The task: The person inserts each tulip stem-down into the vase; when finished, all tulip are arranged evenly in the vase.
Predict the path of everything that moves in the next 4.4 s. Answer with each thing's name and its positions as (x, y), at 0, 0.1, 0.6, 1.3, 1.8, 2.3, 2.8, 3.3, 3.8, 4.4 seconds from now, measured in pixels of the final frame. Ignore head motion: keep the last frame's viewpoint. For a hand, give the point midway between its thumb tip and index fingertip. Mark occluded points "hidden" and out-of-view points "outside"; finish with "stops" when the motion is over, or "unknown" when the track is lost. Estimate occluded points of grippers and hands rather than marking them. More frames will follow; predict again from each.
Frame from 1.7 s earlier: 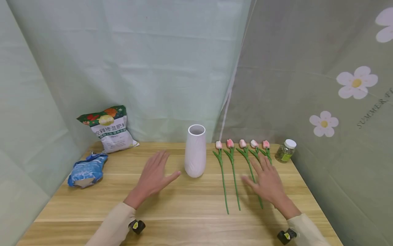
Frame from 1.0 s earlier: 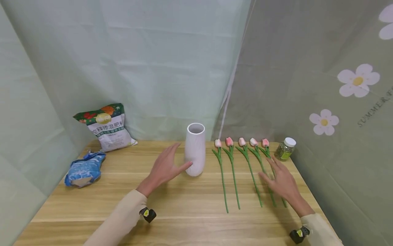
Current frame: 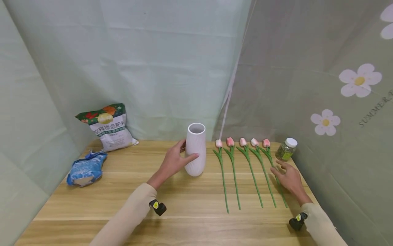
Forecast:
pink tulip with green stem: (271, 161) (271, 161) (271, 161) (271, 161) (273, 161) (275, 156) (279, 148) (276, 142) (272, 135) (273, 125)
right hand: (268, 164) (268, 165) (267, 166) (267, 167) (270, 168) (273, 164) (275, 156) (272, 150) (268, 144) (267, 133)

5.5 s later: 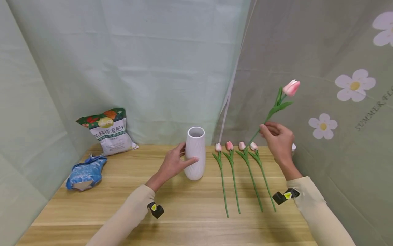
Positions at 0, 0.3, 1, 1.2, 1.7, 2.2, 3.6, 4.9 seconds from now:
pink tulip with green stem: (269, 118) (268, 112) (272, 95) (270, 91) (258, 91) (242, 99) (214, 119) (205, 126)
right hand: (256, 125) (253, 120) (252, 102) (251, 99) (239, 97) (224, 106) (201, 127) (197, 132)

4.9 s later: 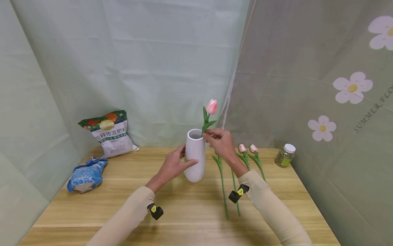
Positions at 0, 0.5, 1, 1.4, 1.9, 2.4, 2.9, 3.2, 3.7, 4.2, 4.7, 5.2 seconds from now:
pink tulip with green stem: (204, 128) (195, 134) stops
right hand: (197, 134) (196, 134) (207, 134) (223, 140) (237, 149) (250, 160) (258, 168) (259, 170) (257, 172) (256, 173) (257, 174) (260, 173)

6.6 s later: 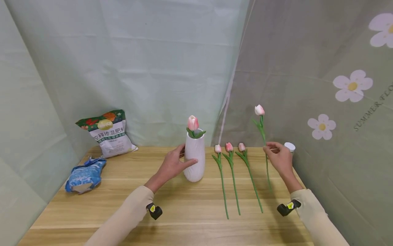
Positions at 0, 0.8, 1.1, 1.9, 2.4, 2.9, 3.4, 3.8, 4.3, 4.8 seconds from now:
pale pink tulip with green stem: (264, 137) (261, 123) (259, 118) (254, 113) (255, 103) (257, 94) (254, 93) (246, 97) (233, 107) (223, 115)
right hand: (259, 146) (254, 132) (250, 129) (242, 119) (242, 110) (241, 100) (236, 99) (228, 104) (218, 113) (209, 121)

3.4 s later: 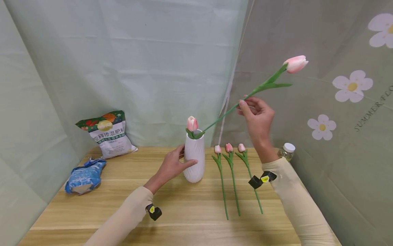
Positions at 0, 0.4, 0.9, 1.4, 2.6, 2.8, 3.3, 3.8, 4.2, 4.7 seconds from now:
pale pink tulip with green stem: (253, 94) (245, 98) (233, 108) (223, 115) (207, 127) (206, 128) (197, 128) (191, 120) stops
right hand: (236, 99) (227, 105) (218, 114) (208, 122) (199, 132) (198, 132) (195, 132) (198, 131) (209, 136) (225, 145)

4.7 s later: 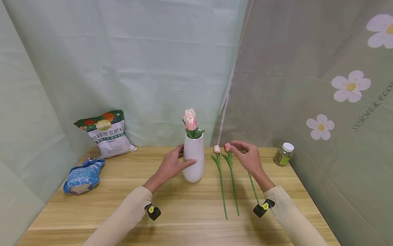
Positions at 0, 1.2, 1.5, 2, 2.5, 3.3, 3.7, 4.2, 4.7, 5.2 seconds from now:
light pink tulip with green stem: (251, 178) (251, 178) (251, 178) (251, 178) (246, 165) (247, 165) (248, 164) (251, 156) (253, 146) (256, 135)
right hand: (224, 145) (244, 167) (244, 169) (242, 171) (242, 171) (243, 171) (246, 171) (249, 163) (249, 155) (250, 143)

